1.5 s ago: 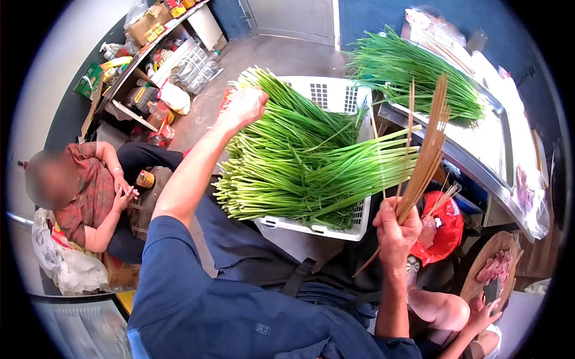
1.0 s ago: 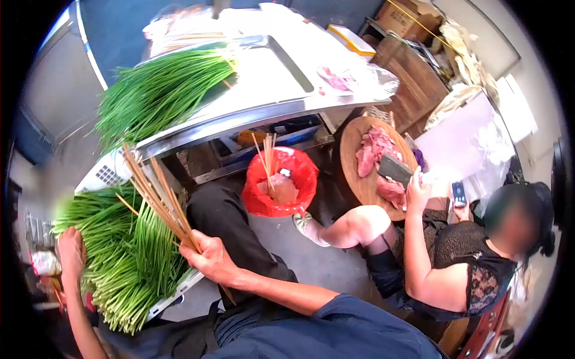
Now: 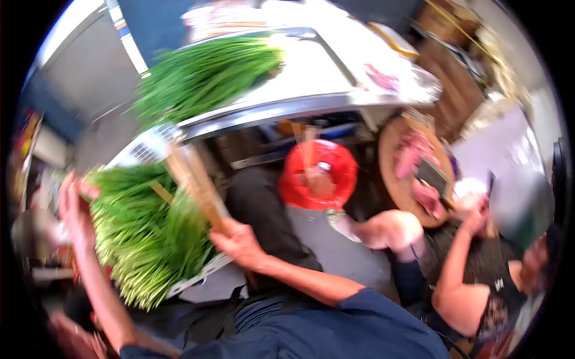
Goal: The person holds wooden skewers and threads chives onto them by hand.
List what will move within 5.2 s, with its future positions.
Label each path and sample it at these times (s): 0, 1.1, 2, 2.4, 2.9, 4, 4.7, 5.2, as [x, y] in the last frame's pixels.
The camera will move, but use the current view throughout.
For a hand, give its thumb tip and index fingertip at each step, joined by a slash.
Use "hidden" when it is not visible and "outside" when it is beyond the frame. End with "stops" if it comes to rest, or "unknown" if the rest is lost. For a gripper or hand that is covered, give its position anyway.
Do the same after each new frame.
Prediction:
bundle of wooden skewers: [201, 193] [206, 200] [205, 201] [207, 202] [201, 193] [287, 138] [330, 76] [183, 206]
skewer full of chives: [184, 224] [179, 225] [179, 228] [182, 230] [173, 229] [177, 113] [193, 80] hidden
chive stalk: hidden [139, 198] [143, 204] [161, 221] [158, 214] hidden hidden hidden
left hand: [72, 184]/[75, 171] [138, 194]/[137, 187] [138, 195]/[144, 195] [165, 212]/[166, 212] [162, 212]/[162, 205] [141, 158]/[138, 154] [156, 106]/[155, 84] [99, 219]/[98, 215]
right hand: [213, 235]/[215, 231] [206, 240]/[208, 241] [208, 243]/[210, 242] [210, 242]/[211, 243] [205, 237]/[207, 237] [271, 176]/[268, 176] [319, 104]/[316, 112] [192, 232]/[189, 234]

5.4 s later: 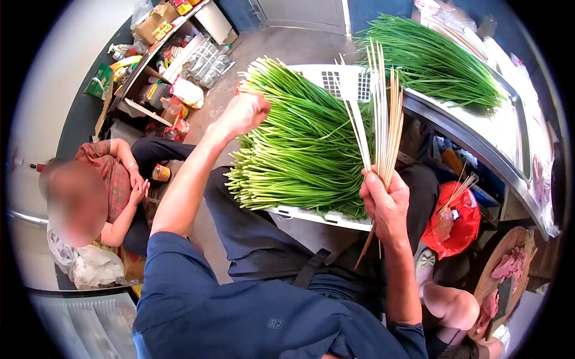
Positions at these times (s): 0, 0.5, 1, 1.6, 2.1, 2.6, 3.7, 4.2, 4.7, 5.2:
bundle of wooden skewers: [386, 148] [372, 168] [372, 164] [371, 165] [370, 165] [374, 166] [365, 164] stops
wooden skewer with a few chives: [358, 135] [347, 154] [346, 155] [347, 154] [346, 154] [346, 153] [339, 163] stops
chive stalk: hidden hidden hidden hidden [274, 77] [313, 115] [316, 127] stops
left hand: [264, 113]/[265, 110] [273, 94]/[270, 93] [274, 95]/[275, 95] [282, 95]/[280, 95] [266, 43]/[271, 49] [324, 106]/[330, 102] [321, 114]/[324, 109] [325, 116]/[327, 114] [317, 112]/[319, 116] [314, 111]/[318, 116]
right hand: [369, 176]/[365, 174] [357, 202]/[359, 198] [357, 198]/[359, 199] [357, 196]/[357, 195] [356, 197]/[356, 198] [356, 199]/[357, 199] [350, 200]/[350, 202] stops

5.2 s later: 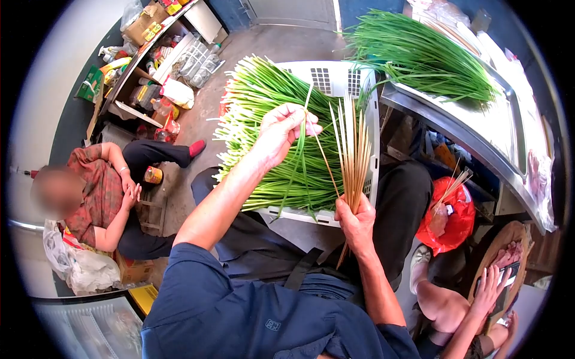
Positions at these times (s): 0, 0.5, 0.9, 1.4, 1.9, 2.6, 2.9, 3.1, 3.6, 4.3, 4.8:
wooden skewer with a few chives: [327, 163] [327, 164] [327, 167] [332, 156] [333, 155] [334, 155] [335, 155] [335, 155] [335, 158] [333, 160] [331, 161]
chive stalk: [303, 130] [303, 131] [301, 133] [312, 183] [316, 183] [317, 183] [318, 183] [318, 183] [320, 184] hidden hidden
chive stalk: hidden hidden hidden hidden hidden [296, 90] [297, 79] [286, 89] [307, 120] [310, 127] [307, 129]
left hand: [301, 110]/[305, 115] [302, 111]/[306, 115] [305, 119]/[308, 121] [336, 174]/[337, 173] [267, 99]/[269, 97] [290, 90]/[291, 86] [285, 69]/[288, 66] [281, 56]/[285, 52] [315, 110]/[320, 104] [318, 113]/[322, 105] [313, 112]/[317, 114]

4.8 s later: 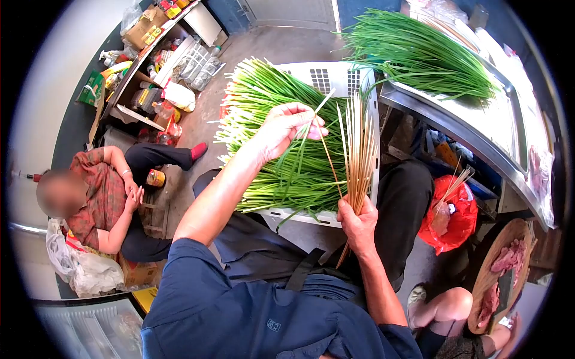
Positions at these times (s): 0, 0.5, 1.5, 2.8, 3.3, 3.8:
chive stalk: [305, 130] [322, 179] hidden hidden hidden hidden
left hand: [311, 113]/[315, 114] [341, 174]/[342, 173] [290, 112]/[292, 111] [318, 108]/[323, 101] [316, 107]/[320, 102] [313, 108]/[317, 103]

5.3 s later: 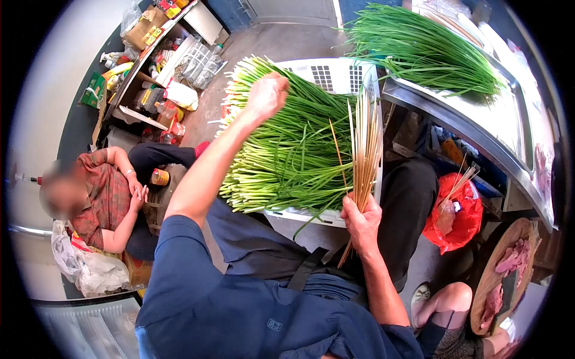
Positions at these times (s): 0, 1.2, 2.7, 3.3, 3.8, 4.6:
chive stalk: [287, 90] [286, 99] [314, 134] [328, 173] hidden hidden
left hand: [283, 92]/[285, 91] [297, 69]/[302, 66] [320, 118]/[325, 119] [345, 168]/[346, 168] [269, 92]/[270, 92] [286, 67]/[282, 69]

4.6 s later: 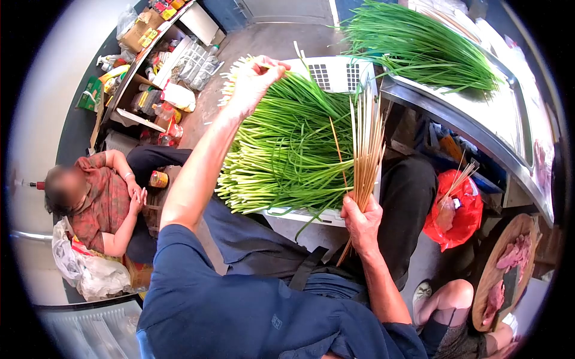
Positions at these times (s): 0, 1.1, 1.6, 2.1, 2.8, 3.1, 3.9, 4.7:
chive stalk: [296, 81] [318, 130] [318, 131] [319, 143] hidden hidden hidden hidden
left hand: [282, 67]/[278, 69] [326, 119]/[331, 112] [326, 124]/[331, 118] [329, 133]/[331, 135] [340, 189]/[342, 184] [341, 188]/[344, 181] [279, 92]/[279, 89] [275, 100]/[272, 94]

